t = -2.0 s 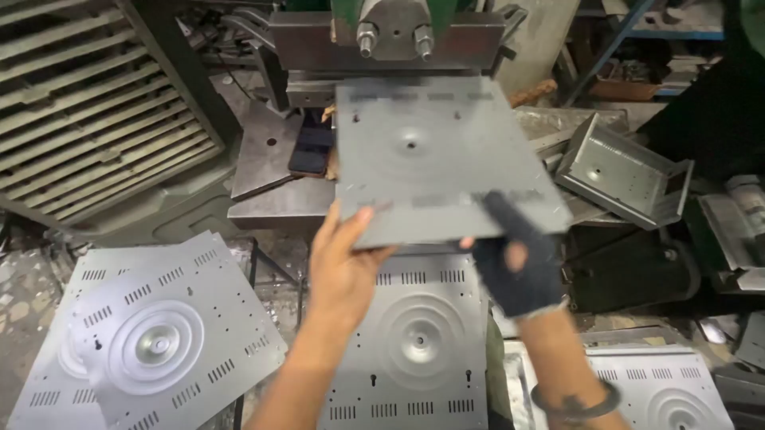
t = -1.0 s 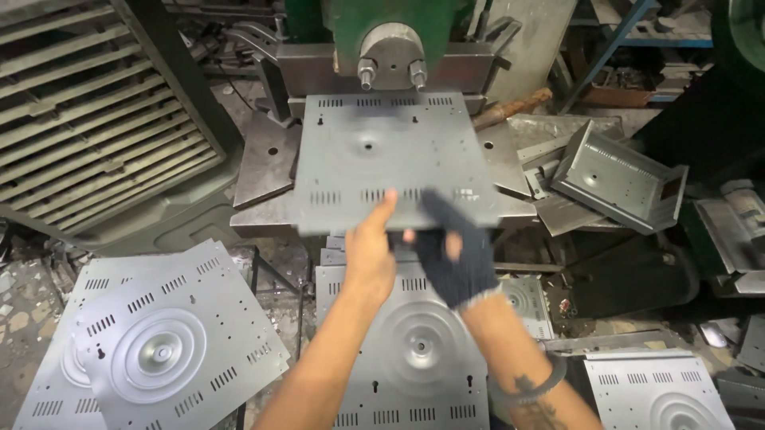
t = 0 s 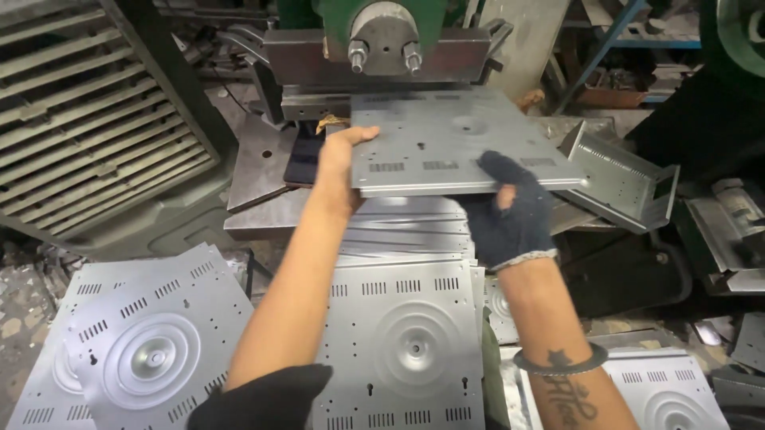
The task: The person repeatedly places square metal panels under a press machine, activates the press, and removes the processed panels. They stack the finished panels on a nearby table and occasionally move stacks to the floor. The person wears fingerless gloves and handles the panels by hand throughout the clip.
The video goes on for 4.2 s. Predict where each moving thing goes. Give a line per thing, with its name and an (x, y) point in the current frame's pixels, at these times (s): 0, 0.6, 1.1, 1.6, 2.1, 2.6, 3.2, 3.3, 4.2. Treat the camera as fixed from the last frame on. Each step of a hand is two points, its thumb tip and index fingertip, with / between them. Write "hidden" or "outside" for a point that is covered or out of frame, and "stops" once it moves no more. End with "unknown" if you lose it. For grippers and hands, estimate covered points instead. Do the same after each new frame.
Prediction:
square vented metal panel: (454, 141) (380, 155) (395, 258) (398, 351) stops
square vented metal panel: (170, 349) (160, 339) (152, 375) (90, 385) (17, 402) (358, 182) (394, 153) (391, 153) (480, 199)
left hand: (375, 130)/(366, 132) (194, 303)/(154, 295) outside (21, 426)/outside outside (297, 249)/(280, 229) (396, 163)/(384, 195) (396, 159)/(383, 191) (314, 216)/(350, 206)
right hand: (458, 191)/(487, 161) (386, 219)/(404, 188) (417, 361)/(395, 363) (416, 348)/(401, 355) (393, 362)/(382, 370) (424, 255)/(410, 232) (405, 209)/(445, 175) (404, 208)/(440, 183) (472, 285)/(492, 249)

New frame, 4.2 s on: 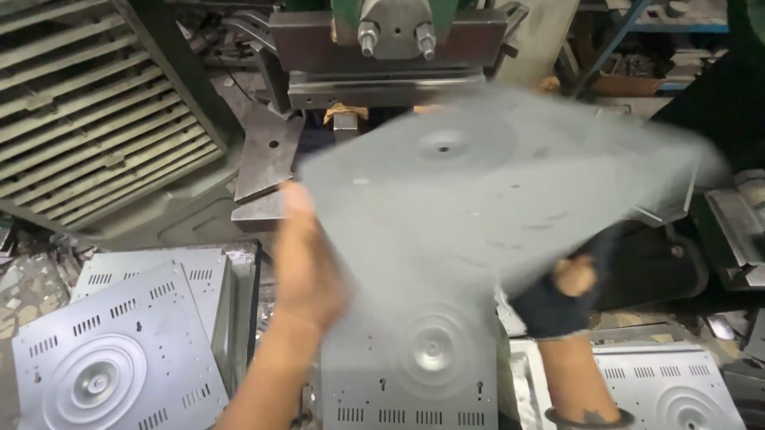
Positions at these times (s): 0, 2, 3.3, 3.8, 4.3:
square vented metal panel: (484, 191) (404, 345) stops
square vented metal panel: (117, 364) (282, 249) (381, 156) (450, 207) (472, 126)
left hand: (311, 209)/(349, 198) (223, 358)/(216, 320) (382, 179)/(387, 194) (298, 203)/(340, 196) (373, 141)/(365, 115)
right hand: (476, 279)/(496, 242) (405, 380)/(381, 330) (405, 240)/(423, 206) (500, 244)/(518, 211) (474, 199)/(509, 157)

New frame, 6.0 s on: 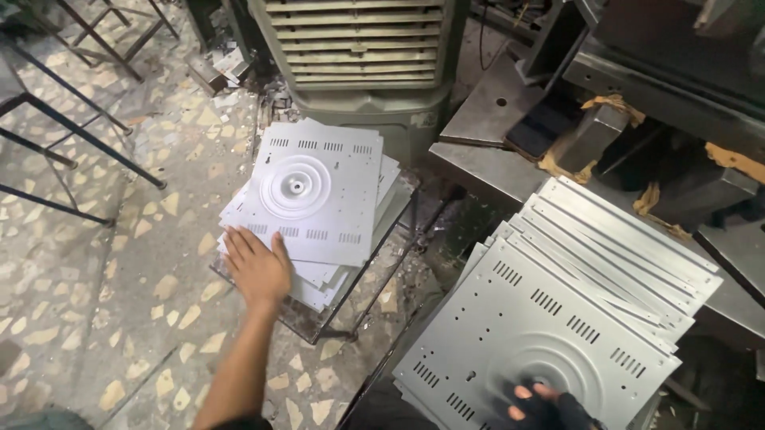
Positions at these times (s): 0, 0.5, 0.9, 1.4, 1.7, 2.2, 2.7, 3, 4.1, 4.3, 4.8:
square vented metal panel: (313, 193) (307, 208) (295, 234) (256, 246) (269, 270) (421, 200) outside outside outside outside outside
left hand: (277, 233)/(241, 228) (245, 266)/(243, 273) (243, 281)/(243, 268) (189, 275)/(209, 280) (184, 304)/(210, 291) (323, 197)/(323, 165) (729, 154)/(711, 136) (661, 208)/(680, 211) (636, 178)/(634, 165) (628, 197)/(627, 173) (678, 145)/(669, 145)

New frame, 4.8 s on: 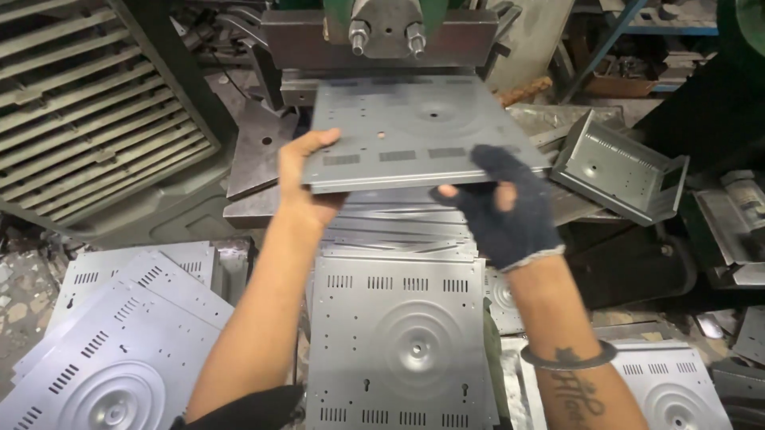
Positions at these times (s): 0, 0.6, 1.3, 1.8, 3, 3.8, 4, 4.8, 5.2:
square vented metal panel: (418, 134) (382, 158) (381, 336) (363, 348) stops
square vented metal panel: (126, 373) (126, 373) (126, 373) hidden (382, 150) (430, 179) (449, 140) (392, 163) (403, 281)
left hand: (331, 136)/(340, 133) (308, 180)/(311, 170) unknown
right hand: (441, 197)/(480, 158) (434, 220)/(425, 216) (440, 374)/(414, 384) (394, 372)/(376, 365) (408, 209)/(441, 183) (478, 252)/(492, 224) (484, 198)/(512, 166) (441, 221)/(434, 201) (464, 403)/(452, 421)

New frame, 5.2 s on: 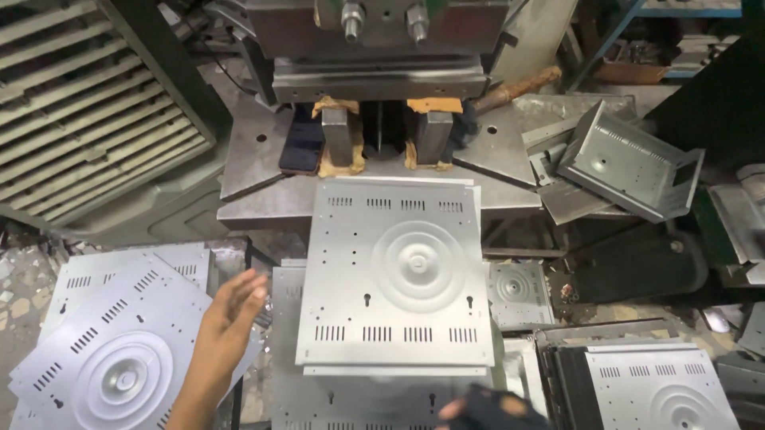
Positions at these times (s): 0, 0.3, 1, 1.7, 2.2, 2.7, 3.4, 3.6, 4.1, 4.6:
square vented metal panel: (397, 277) (387, 322) (393, 356) hidden hidden hidden hidden hidden hidden hidden
thick stack of vented metal panels: (380, 232) (380, 232) (401, 319) (385, 317) (387, 300) (390, 276) (404, 274) (398, 266) (382, 315) (710, 387)
left hand: (259, 294)/(254, 274) (297, 297)/(290, 288) (329, 278)/(314, 264) (313, 346)/(292, 311) unknown
right hand: (461, 401)/(449, 418) (492, 328)/(515, 295) (469, 276)/(487, 264) (464, 312)/(499, 268) unknown

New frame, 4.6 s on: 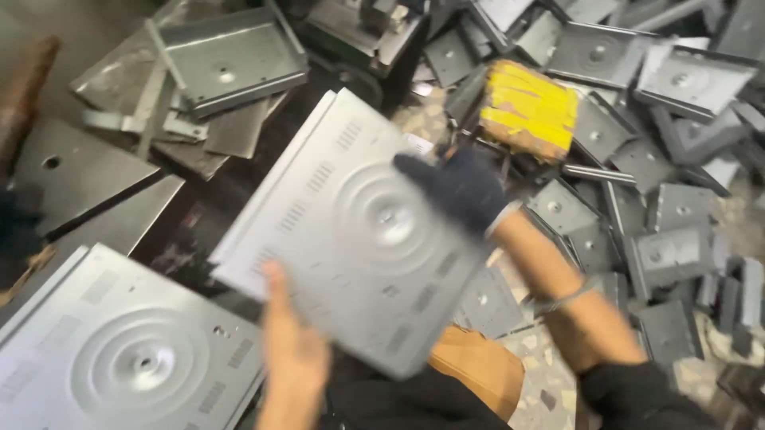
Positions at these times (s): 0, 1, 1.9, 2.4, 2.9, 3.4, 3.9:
thick stack of vented metal panels: (356, 233) (444, 208) (420, 202) stops
thin stack of vented metal panels: (119, 352) (119, 352) (132, 381) (185, 405) (173, 387) (195, 375) (185, 403)
left hand: (270, 272)/(292, 257) (296, 354)/(290, 335) (301, 376)/(294, 362) outside outside outside outside
right hand: (400, 159)/(431, 191) (484, 240)/(483, 260) (389, 245)/(403, 234) (206, 375)/(213, 361) (127, 331)/(138, 300) (90, 335)/(123, 293) (83, 359)/(112, 318)

